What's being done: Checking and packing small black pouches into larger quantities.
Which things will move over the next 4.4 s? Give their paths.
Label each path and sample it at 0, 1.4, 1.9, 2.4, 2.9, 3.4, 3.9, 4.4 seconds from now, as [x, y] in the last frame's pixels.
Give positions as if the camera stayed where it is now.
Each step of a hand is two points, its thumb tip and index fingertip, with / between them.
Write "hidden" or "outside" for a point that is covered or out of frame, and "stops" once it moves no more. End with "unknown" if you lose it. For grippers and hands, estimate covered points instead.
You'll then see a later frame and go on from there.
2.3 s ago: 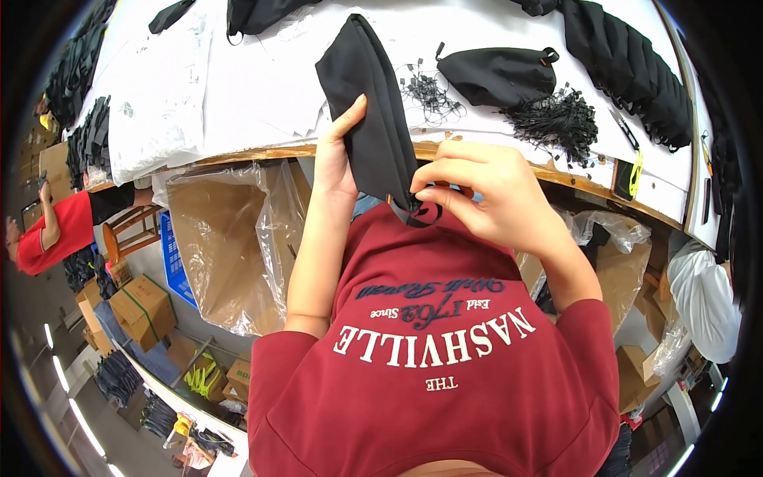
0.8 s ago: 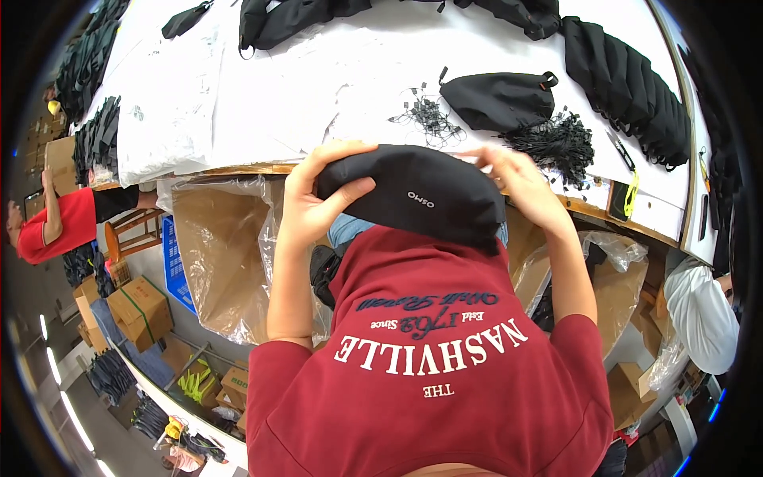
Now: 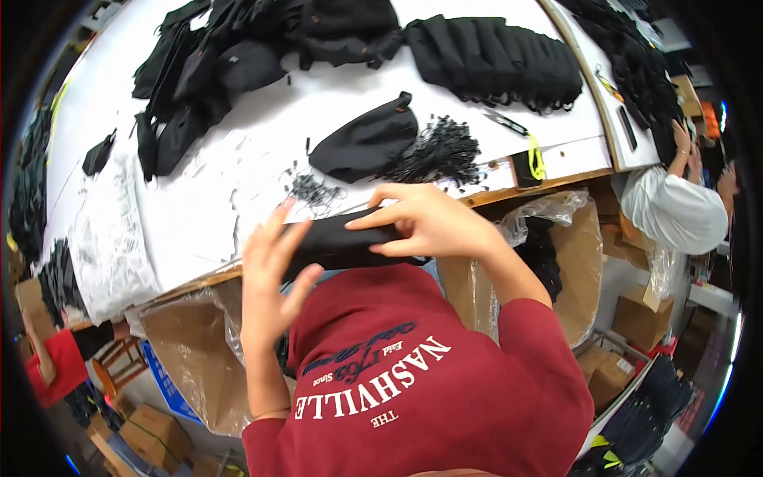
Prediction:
black zip pouch: [348, 242] [574, 77] stops
black and white hang tag: hidden [205, 230] [203, 220] [199, 219] [199, 229] [279, 231] [288, 253] [312, 290]
black tag string: hidden hidden [432, 141] [424, 130] [446, 104] [352, 183] [309, 221] [311, 262]
left hand: [317, 269]/[302, 221] [237, 223]/[217, 204] [228, 224]/[190, 203] [222, 217]/[182, 203] [202, 215]/[186, 217] [292, 215]/[277, 200] [304, 236]/[294, 227] [304, 258]/[306, 257]
right hand: [381, 248]/[352, 228] [566, 90]/[575, 71] [427, 143]/[429, 136] [413, 128]/[423, 124] [445, 79]/[446, 80] [355, 179]/[361, 179] [315, 229]/[319, 221] [322, 264]/[320, 255]

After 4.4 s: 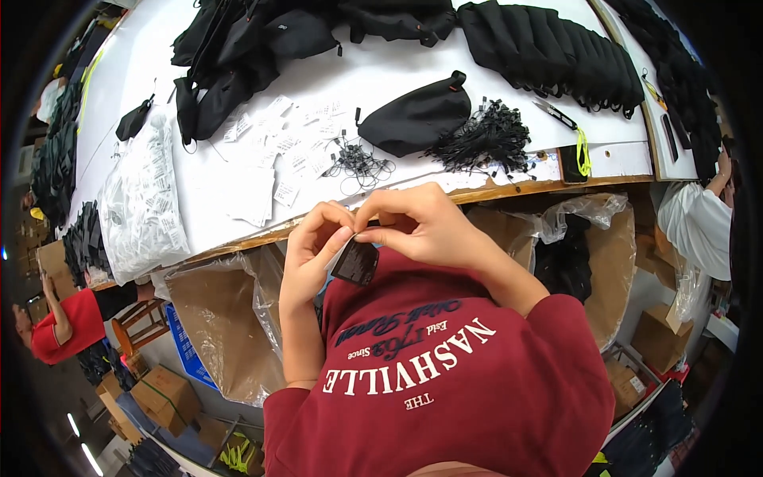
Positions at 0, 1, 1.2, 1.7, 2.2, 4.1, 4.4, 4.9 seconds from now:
black zip pouch: [416, 118] [343, 111] [328, 109] [316, 153] [304, 161] [320, 164] [323, 174] [342, 216]
black and white hang tag: [355, 261] [398, 226] [389, 241] [400, 163] [381, 196] [391, 234] hidden hidden
black tag string: [356, 233] [407, 238] [396, 252] [369, 191] [338, 198] hidden hidden hidden
left hand: [349, 228]/[351, 227] [294, 107]/[315, 95] [391, 116]/[391, 101] [340, 200]/[331, 194] [322, 209]/[318, 206] [380, 260]/[377, 253] [321, 214]/[324, 193] [323, 226]/[326, 209]
right hand: [369, 234]/[367, 226] [411, 235]/[409, 236] [406, 250]/[404, 248] [387, 185]/[387, 181] [360, 202]/[353, 193] [362, 166]/[361, 178] [364, 202]/[371, 193] [383, 213]/[384, 204]

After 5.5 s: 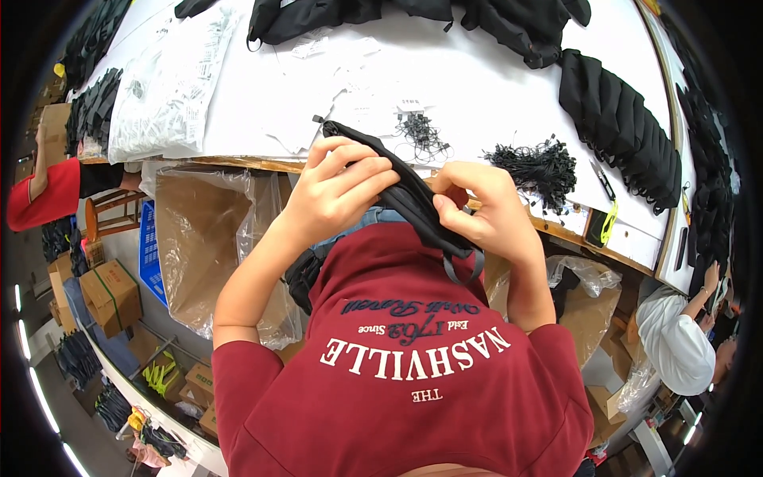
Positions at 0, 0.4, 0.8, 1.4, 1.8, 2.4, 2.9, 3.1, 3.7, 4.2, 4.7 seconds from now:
black zip pouch: [402, 188] [405, 202] [398, 244] [386, 167] [380, 176] [356, 170] [394, 224] [395, 225] [397, 211] [399, 220] [369, 171]
black and white hang tag: hidden hidden [444, 205] [456, 209] [462, 212] [452, 203] [526, 121] [496, 113] hidden hidden hidden
small white desiccant packet: hidden hidden [444, 102] [399, 172] hidden hidden hidden hidden hidden hidden hidden
left hand: [372, 191]/[389, 172] [380, 245]/[386, 231] [381, 268]/[383, 253] [368, 188]/[382, 173] [340, 194]/[361, 178] [316, 185]/[335, 169] [387, 251]/[378, 240] [389, 255]/[381, 244] [390, 227]/[387, 212] [383, 214]/[382, 199] [334, 118]/[340, 117]
right hand: [438, 202]/[442, 197] [442, 172]/[449, 168] [440, 97]/[440, 90] [432, 180]/[423, 145] [465, 236]/[451, 184] [450, 203]/[448, 177] [533, 120]/[520, 132] [509, 112]/[492, 122] [412, 209]/[417, 201] [424, 230]/[418, 209] [423, 206]/[418, 185]

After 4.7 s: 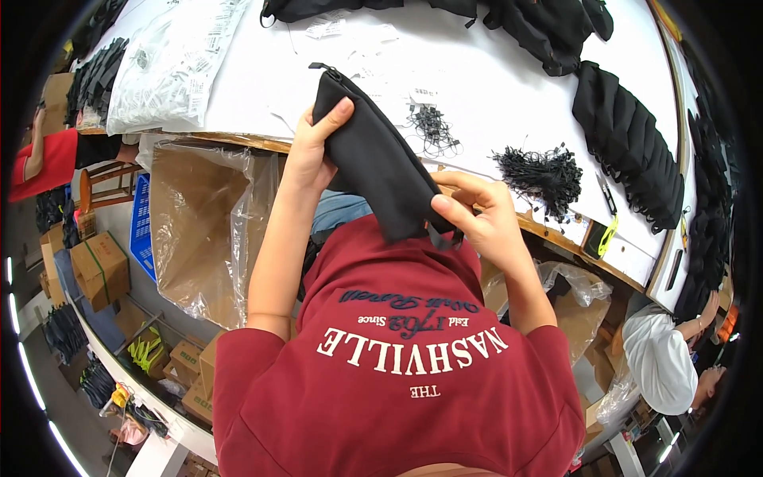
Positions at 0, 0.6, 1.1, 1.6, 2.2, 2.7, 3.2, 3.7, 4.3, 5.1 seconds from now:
black zip pouch: [377, 161] [377, 148] [357, 230] [340, 256] [312, 202] [324, 207] [332, 202] [358, 218] [360, 202] [584, 213]
left hand: [345, 103]/[351, 102] [335, 91]/[339, 82] [384, 126]/[414, 116] [402, 109]/[426, 118] [336, 63]/[355, 55] [341, 58]/[358, 55] [326, 56]/[349, 56] [360, 175]/[344, 78] [374, 145]/[371, 112] [391, 195]/[409, 168]
right hand: [429, 202]/[426, 180] [442, 201]/[441, 183] [409, 116]/[399, 91] [427, 110]/[435, 104] [378, 243]/[385, 234] [386, 252]/[391, 240] [389, 255]/[402, 244] [492, 142]/[469, 136] [458, 177]/[461, 124] [509, 225]/[499, 191]

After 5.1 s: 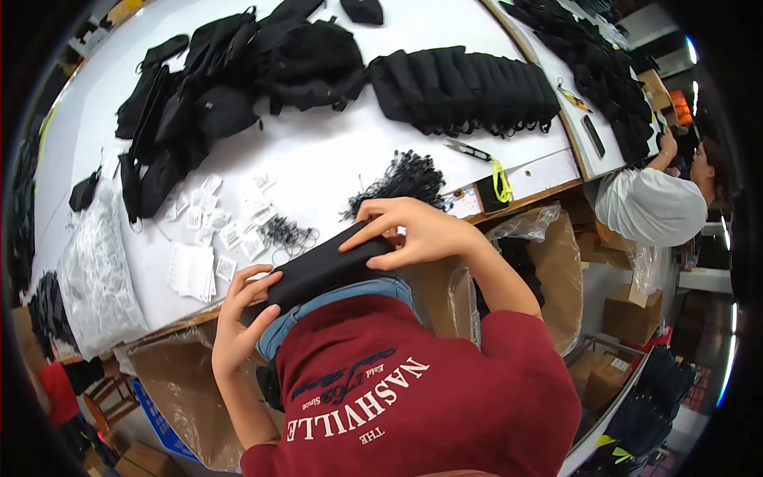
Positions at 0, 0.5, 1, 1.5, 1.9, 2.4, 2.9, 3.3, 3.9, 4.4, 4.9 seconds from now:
black zip pouch: [324, 267] [415, 63] [454, 40] [541, 74] stops
black and white hang tag: [184, 268] [184, 268] [184, 268] [184, 268] [184, 268] [184, 268] [171, 275] [166, 274] [217, 292] [242, 282] [244, 287]
black tag string: hidden hidden hidden hidden hidden [360, 181] [377, 146] [336, 152] [249, 242] [270, 223] [281, 232]
left hand: [279, 311]/[279, 283] [273, 290]/[275, 274] [263, 302]/[266, 287] [266, 299]/[271, 286] [205, 284]/[206, 278] [183, 288]/[157, 284] [181, 281]/[162, 277] [184, 266]/[166, 256] [243, 268]/[234, 259] [265, 262]/[254, 249] [269, 268]/[264, 256]
right hand: [376, 266]/[346, 250] [421, 100]/[436, 77] [475, 63]/[484, 58] [562, 87]/[558, 90] [554, 96]/[565, 101] [361, 180]/[370, 176] [374, 128]/[381, 125] [340, 147]/[345, 145] [252, 242]/[254, 232] [273, 223]/[274, 217] [283, 240]/[282, 225]

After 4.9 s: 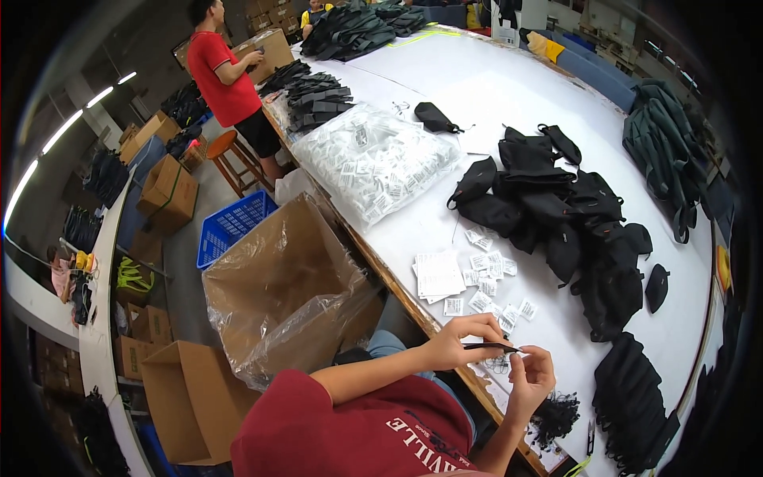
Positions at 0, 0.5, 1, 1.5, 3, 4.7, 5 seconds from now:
black and white hang tag: [489, 347] [494, 347] [494, 346] [491, 349] [492, 354] [508, 371] [507, 373]
black tag string: [516, 352] [520, 355] [517, 353] [515, 351] [515, 349] [503, 385] [501, 387]
left hand: [496, 356]/[505, 350] [497, 357]/[506, 348] [494, 352]/[501, 345] [497, 354]/[512, 345] [499, 361]/[505, 353] [559, 207]/[558, 231] [553, 231]/[551, 235]
right hand: [511, 355]/[521, 350] [513, 355]/[522, 352] [510, 355]/[518, 352] [512, 356]/[521, 353] [513, 354]/[517, 354] [512, 378]/[508, 382] [509, 380]/[505, 384]

